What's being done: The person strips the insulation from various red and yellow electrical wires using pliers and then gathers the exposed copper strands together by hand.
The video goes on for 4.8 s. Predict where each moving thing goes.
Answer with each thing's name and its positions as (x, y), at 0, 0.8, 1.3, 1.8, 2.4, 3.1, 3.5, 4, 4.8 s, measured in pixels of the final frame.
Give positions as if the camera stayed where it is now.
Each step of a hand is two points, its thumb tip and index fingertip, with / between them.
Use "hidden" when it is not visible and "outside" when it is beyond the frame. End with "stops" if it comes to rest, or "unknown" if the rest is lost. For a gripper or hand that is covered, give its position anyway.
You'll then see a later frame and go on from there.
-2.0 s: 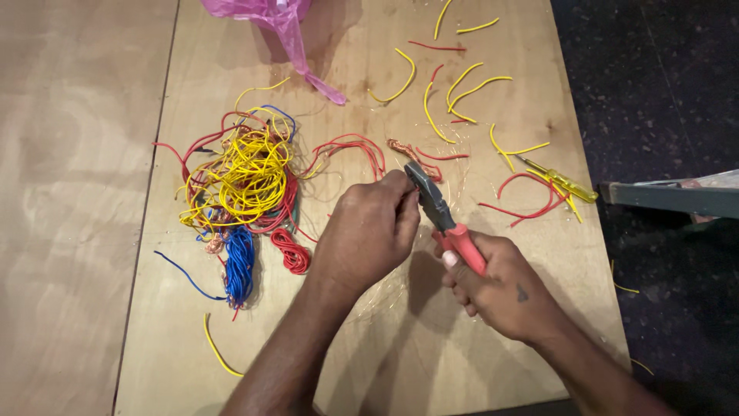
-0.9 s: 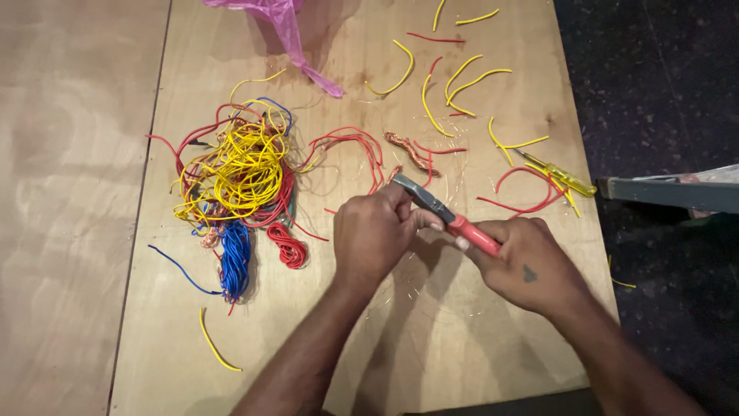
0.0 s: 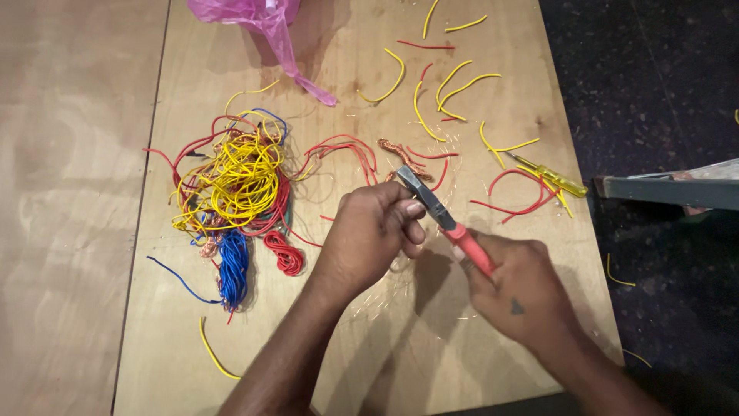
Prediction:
red-handled pliers: (451, 229) (462, 237) (606, 209) (509, 210) (516, 186) (462, 233) (449, 234) (468, 234) (461, 239)
short red wire: (412, 206) (423, 211) (370, 229) (414, 233) (458, 237) (405, 241) (399, 247) (386, 240) (398, 227)
left hand: (417, 206)/(417, 217) (444, 214)/(401, 238) (374, 162)/(330, 201) (335, 166)/(348, 208) (448, 214)/(439, 214) (398, 206)/(403, 193) (401, 193)/(413, 200) (399, 200)/(406, 206) (411, 197)/(422, 205)
right hand: (467, 262)/(459, 245) (454, 268)/(438, 271) (581, 217)/(565, 214) (456, 234)/(461, 225) (471, 227)/(479, 200) (455, 254)/(451, 266) (451, 271)/(443, 255) (469, 263)/(471, 251) (452, 264)/(443, 254)

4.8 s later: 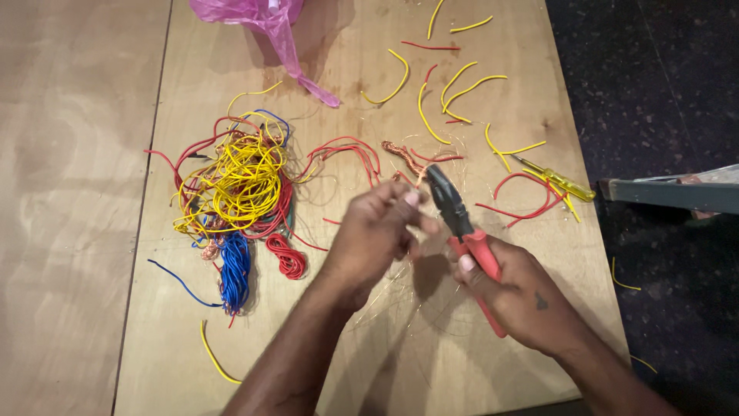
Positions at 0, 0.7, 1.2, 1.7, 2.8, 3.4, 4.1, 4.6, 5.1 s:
red-handled pliers: (465, 237) (636, 171) (476, 225) (490, 216) (455, 236) (455, 237) (470, 231) (458, 238) (460, 238)
short red wire: (402, 225) (349, 229) (306, 187) (377, 206) (396, 226) (400, 227) (405, 231) stops
left hand: (414, 195)/(426, 203) (342, 230)/(359, 222) (314, 155)/(330, 166) (382, 185)/(386, 183) (401, 196)/(406, 199) (405, 199)/(408, 202) (408, 200)/(413, 203) stops
right hand: (456, 263)/(447, 252) (614, 168)/(599, 173) (469, 245)/(461, 255) (475, 234)/(472, 237) (454, 258)/(444, 259) (453, 262)/(455, 279) (462, 252)/(449, 254) (455, 262)/(447, 268) (447, 254)/(447, 271)

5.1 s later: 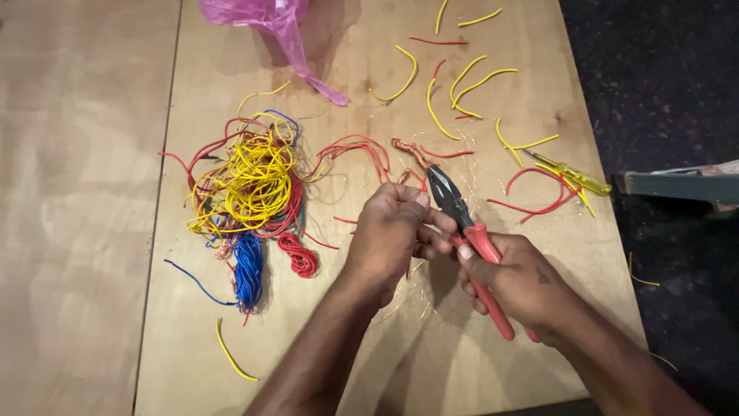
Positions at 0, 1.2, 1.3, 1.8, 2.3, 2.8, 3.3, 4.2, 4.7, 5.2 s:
red-handled pliers: (469, 232) (509, 202) (497, 211) (534, 203) (569, 191) (501, 206) (591, 184) (486, 227) (476, 230) (469, 249)
short red wire: (416, 225) (260, 155) (280, 153) (388, 196) (393, 196) (455, 224) (409, 221) (448, 225) (450, 229) (413, 217)
left hand: (419, 194)/(423, 200) (265, 128)/(268, 135) (280, 130)/(281, 138) (395, 178)/(396, 184) (397, 183)/(398, 188) (458, 214)/(459, 219) (408, 218)/(408, 218) (451, 219)/(448, 222) (456, 231)/(447, 232) (427, 219)/(417, 214)
right hand: (456, 248)/(455, 266) (508, 212)/(491, 227) (489, 225)/(480, 238) (526, 234)/(531, 240) (554, 215)/(564, 205) (498, 237)/(475, 232) (572, 190)/(558, 199) (485, 246)/(473, 254) (478, 257)/(477, 266) (478, 272)/(457, 269)

